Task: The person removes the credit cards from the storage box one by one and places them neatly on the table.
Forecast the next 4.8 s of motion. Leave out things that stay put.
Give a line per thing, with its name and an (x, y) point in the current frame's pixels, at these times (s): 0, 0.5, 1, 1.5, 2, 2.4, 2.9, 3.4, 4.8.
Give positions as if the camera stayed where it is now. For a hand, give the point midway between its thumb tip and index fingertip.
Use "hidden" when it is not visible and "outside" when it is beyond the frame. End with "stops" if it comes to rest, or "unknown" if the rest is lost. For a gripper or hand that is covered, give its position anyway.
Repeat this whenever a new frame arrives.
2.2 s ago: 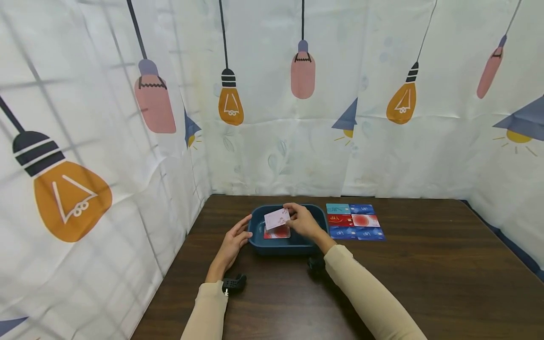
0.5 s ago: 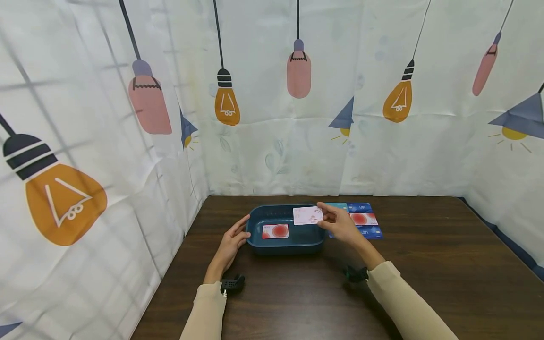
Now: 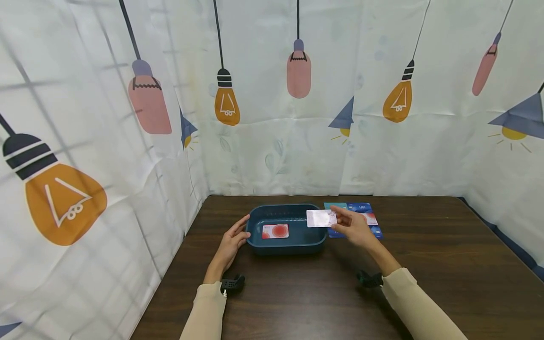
pale pink card: (321, 218) (333, 221) (347, 222) (346, 229) (344, 236) (344, 240) (344, 242) stops
right hand: (325, 218) (336, 222) (350, 223) (349, 229) (346, 236) (346, 239) (346, 243) (347, 245) (348, 248)

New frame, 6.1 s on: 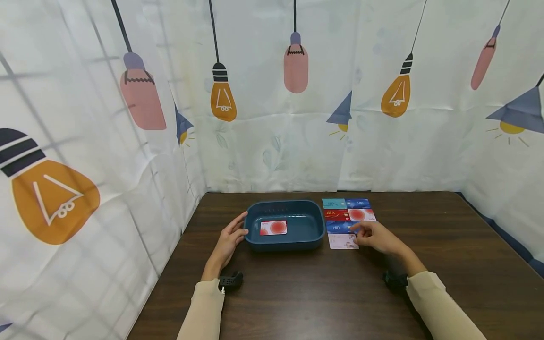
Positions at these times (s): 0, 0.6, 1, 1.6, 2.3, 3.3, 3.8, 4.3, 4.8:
right hand: (346, 237) (325, 224) (290, 221) (272, 223) (274, 229) (274, 230) (275, 224) (275, 218) (274, 216)

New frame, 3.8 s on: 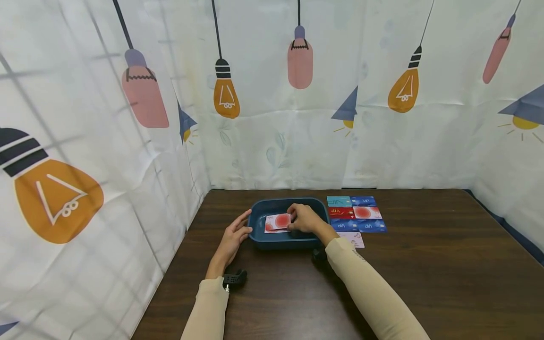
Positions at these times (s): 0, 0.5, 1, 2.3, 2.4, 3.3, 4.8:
white card with red spot: (278, 222) (278, 218) (278, 215) (280, 204) (281, 202) (314, 212) (361, 224)
right hand: (279, 222) (279, 216) (278, 214) (281, 203) (283, 202) (317, 212) (367, 226)

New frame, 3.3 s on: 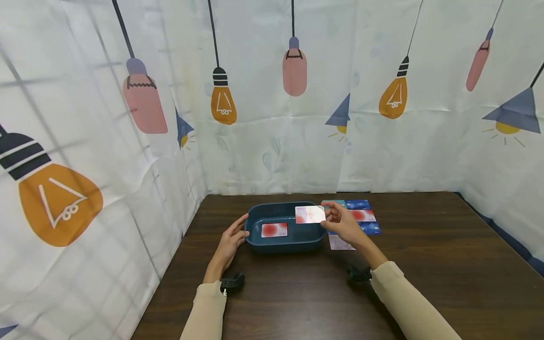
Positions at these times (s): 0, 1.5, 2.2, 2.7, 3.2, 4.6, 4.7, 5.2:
white card with red spot: (310, 214) (356, 226) (367, 233) (371, 237) (373, 240) stops
right hand: (313, 215) (361, 227) (373, 233) (379, 237) (380, 238) (378, 244) stops

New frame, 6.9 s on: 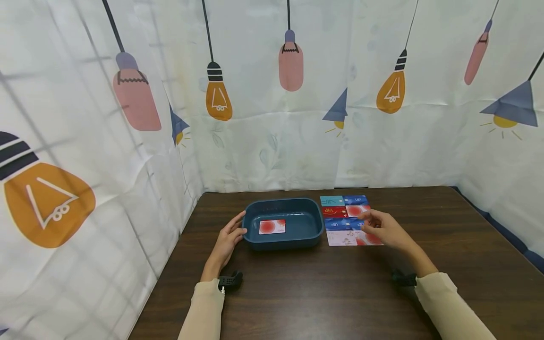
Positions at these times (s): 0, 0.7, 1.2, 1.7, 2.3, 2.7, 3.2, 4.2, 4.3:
right hand: (354, 225) (286, 218) (269, 221) (270, 226) (272, 229) (272, 229) (272, 228) (272, 224) (272, 223)

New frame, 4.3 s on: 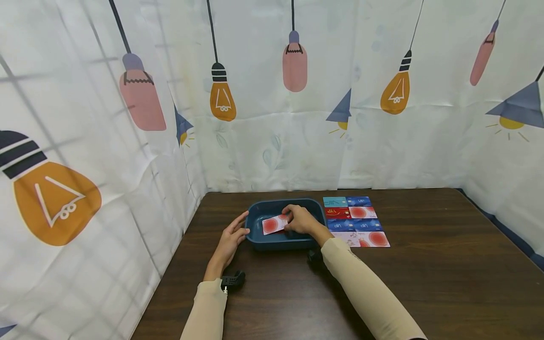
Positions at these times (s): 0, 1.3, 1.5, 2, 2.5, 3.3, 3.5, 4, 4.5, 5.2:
white card with red spot: (275, 224) (275, 219) (274, 218) (273, 215) (275, 209) (288, 212) (294, 212) (311, 213) (327, 219) (343, 224)
right hand: (274, 223) (274, 216) (274, 215) (273, 212) (276, 207) (290, 210) (297, 210) (315, 212) (331, 218) (347, 223)

